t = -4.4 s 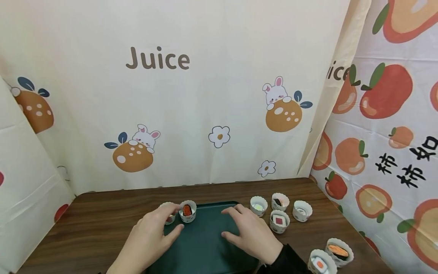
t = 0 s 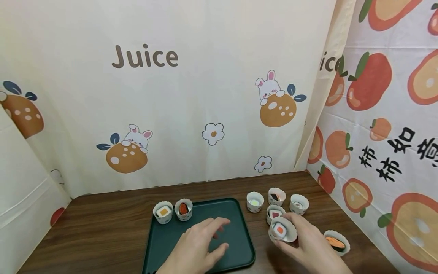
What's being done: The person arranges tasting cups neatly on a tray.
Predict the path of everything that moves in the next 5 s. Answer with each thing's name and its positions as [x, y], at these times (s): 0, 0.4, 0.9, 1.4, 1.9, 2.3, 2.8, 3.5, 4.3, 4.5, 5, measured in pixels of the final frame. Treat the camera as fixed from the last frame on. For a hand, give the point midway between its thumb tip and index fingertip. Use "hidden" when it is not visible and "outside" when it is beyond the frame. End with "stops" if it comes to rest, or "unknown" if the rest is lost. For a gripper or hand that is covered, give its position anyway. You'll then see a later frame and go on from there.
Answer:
white paper cup with orange-centered sushi roll: [282, 231] [268, 225] [250, 218] [241, 218] [236, 222] [232, 222] [222, 224] [221, 224] [210, 201] [209, 201] [208, 204]
left hand: [230, 238] [228, 232] [224, 227] [223, 224] [226, 227] [226, 226] [228, 225] [228, 224] [215, 203] [214, 203] [212, 206]
right hand: [277, 233] [262, 226] [245, 219] [235, 221] [231, 224] [230, 225] [231, 226] [234, 233] [239, 230] stops

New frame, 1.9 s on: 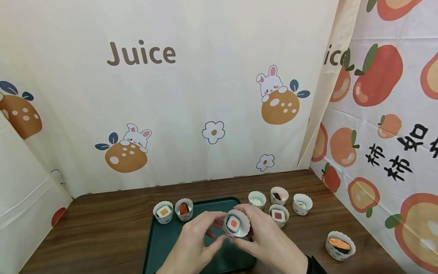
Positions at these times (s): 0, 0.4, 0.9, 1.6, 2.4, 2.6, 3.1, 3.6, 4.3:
white paper cup with orange-centered sushi roll: [236, 225] [232, 224] [222, 226] [221, 226] [210, 202] [210, 201] [208, 204] stops
left hand: [226, 229] [226, 228] [228, 227] [228, 226] [216, 203] [215, 203] [213, 206] [213, 207] [207, 199]
right hand: [231, 227] [231, 227] [231, 229] [234, 235] [239, 233] [240, 231] [240, 232] [240, 231] [243, 229]

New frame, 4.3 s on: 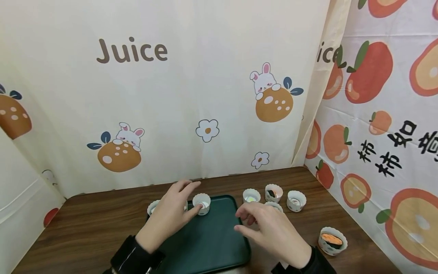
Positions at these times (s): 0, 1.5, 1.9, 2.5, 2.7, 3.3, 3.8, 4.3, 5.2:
white paper cup with maroon-centered sushi roll: [274, 209] [274, 209] [274, 209] [267, 215] [267, 215] [266, 213] [263, 211] [257, 213] [234, 227]
left hand: [201, 198] [184, 234] [189, 237] [189, 240] [189, 239] [187, 238] [186, 237] [188, 236] [197, 241]
right hand: [236, 227] [267, 202] [272, 208] [269, 214] [270, 215] [268, 214] [265, 211] [260, 213] [236, 227]

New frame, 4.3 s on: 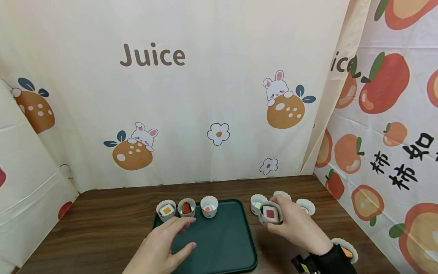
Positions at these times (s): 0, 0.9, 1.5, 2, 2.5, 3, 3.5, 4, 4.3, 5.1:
white paper cup with maroon-centered sushi roll: [270, 215] [250, 227] [234, 241] [227, 248] [221, 244] [210, 244] [207, 248] [209, 248] [215, 233] [233, 200]
left hand: [197, 236] [206, 241] [213, 249] [217, 253] [215, 249] [213, 246] [217, 248] [221, 248] [224, 236] [238, 204]
right hand: [269, 218] [245, 230] [228, 246] [221, 252] [217, 247] [217, 246] [218, 252] [220, 255] [226, 251] [232, 250]

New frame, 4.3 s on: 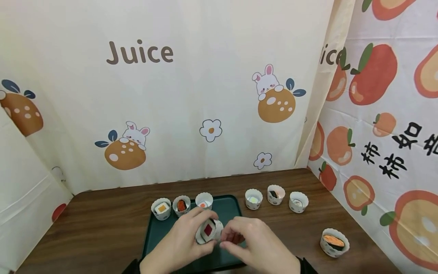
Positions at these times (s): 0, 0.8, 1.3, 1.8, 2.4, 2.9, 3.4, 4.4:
white paper cup with maroon-centered sushi roll: [209, 231] [227, 196] stops
left hand: [218, 233] [232, 200] [233, 200] [233, 201] [233, 202] [233, 202] [233, 201] [230, 194]

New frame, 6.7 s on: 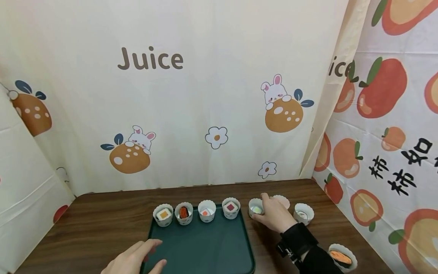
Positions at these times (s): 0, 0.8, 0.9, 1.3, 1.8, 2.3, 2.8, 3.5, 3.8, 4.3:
white paper cup with green-centered sushi roll: [257, 209] [256, 209] [257, 209] [259, 212] [258, 216] [255, 220] [253, 221] [250, 222] [247, 225] [239, 232]
left hand: [165, 257] [164, 256] [164, 256] [164, 256] [164, 253] [172, 244] [191, 236] [213, 226] [218, 228] [224, 233]
right hand: [257, 207] [256, 210] [256, 210] [257, 215] [253, 219] [249, 223] [247, 224] [244, 223] [239, 228] [232, 237]

